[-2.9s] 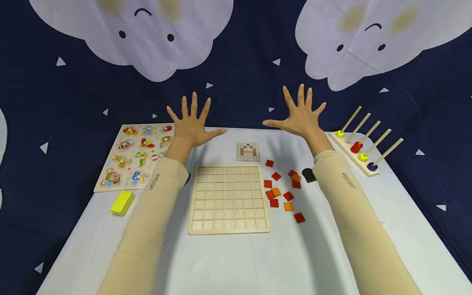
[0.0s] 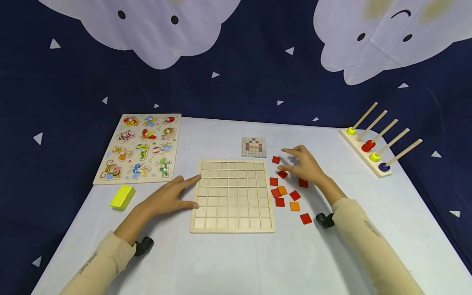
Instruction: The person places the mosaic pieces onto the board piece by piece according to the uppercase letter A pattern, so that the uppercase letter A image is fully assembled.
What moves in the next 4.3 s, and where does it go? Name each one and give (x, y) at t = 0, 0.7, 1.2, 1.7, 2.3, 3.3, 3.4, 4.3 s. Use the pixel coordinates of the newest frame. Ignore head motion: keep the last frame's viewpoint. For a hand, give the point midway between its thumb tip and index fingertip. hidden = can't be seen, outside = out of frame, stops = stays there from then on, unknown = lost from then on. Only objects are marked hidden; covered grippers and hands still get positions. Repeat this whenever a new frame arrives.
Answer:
red square mosaic tile: (276, 160) (276, 160) (275, 160) (254, 162) (236, 163) stops
right hand: (281, 159) (277, 161) (277, 161) (254, 163) (236, 165) (233, 168) (233, 168) (279, 171)

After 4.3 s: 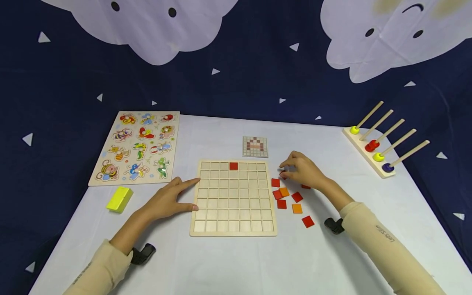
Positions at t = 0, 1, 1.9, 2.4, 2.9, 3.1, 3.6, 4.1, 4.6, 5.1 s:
red square mosaic tile: hidden (283, 175) (245, 173) (230, 172) (224, 173) stops
right hand: (281, 172) (286, 178) (247, 175) (232, 174) (226, 176) (226, 176) (226, 176) (244, 171) (275, 182) (276, 185)

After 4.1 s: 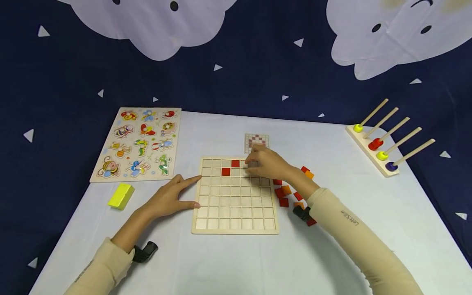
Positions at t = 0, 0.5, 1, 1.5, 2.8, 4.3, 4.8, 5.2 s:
red square mosaic tile: (277, 182) (277, 182) (277, 180) (277, 178) (245, 172) (215, 179) stops
right hand: (246, 169) (277, 180) (278, 183) (278, 182) (247, 175) (216, 182) (239, 176) (273, 187)

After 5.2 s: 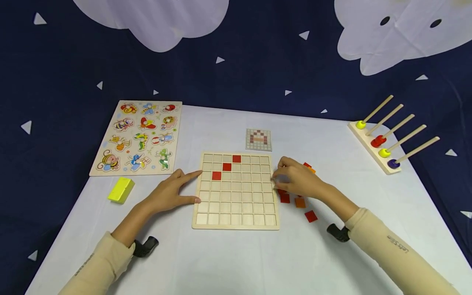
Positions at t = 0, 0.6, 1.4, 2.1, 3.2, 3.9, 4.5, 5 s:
red square mosaic tile: (281, 191) (281, 188) (281, 183) (248, 181) (215, 184) stops
right hand: (274, 184) (283, 190) (282, 186) (247, 184) (217, 186) (216, 186) (260, 189) (285, 201)

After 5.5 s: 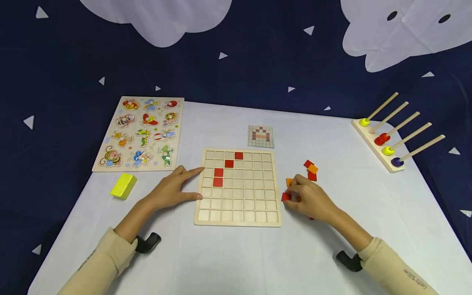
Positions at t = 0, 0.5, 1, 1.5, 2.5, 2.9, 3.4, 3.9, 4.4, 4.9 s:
red square mosaic tile: (286, 197) (271, 193) (246, 196) (230, 194) (216, 192) stops
right hand: (287, 200) (273, 196) (248, 199) (232, 197) (217, 195) (219, 193) (260, 188) (302, 187) (308, 191) (309, 192)

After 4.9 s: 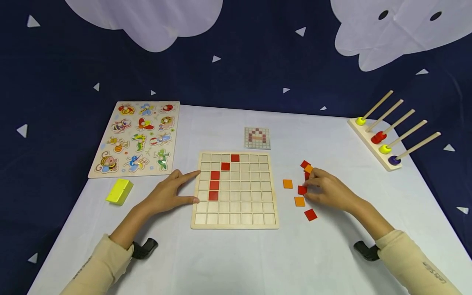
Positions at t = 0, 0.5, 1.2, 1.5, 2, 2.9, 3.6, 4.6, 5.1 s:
red square mosaic tile: (302, 190) (296, 184) (266, 175) (258, 171) (247, 168) stops
red square mosaic tile: (305, 164) (305, 164) (305, 164) (305, 164) (305, 164) (305, 164) hidden (301, 162) (278, 164)
right hand: (306, 192) (300, 187) (269, 177) (260, 173) (250, 170) (251, 166) (303, 161) (301, 164) (277, 167)

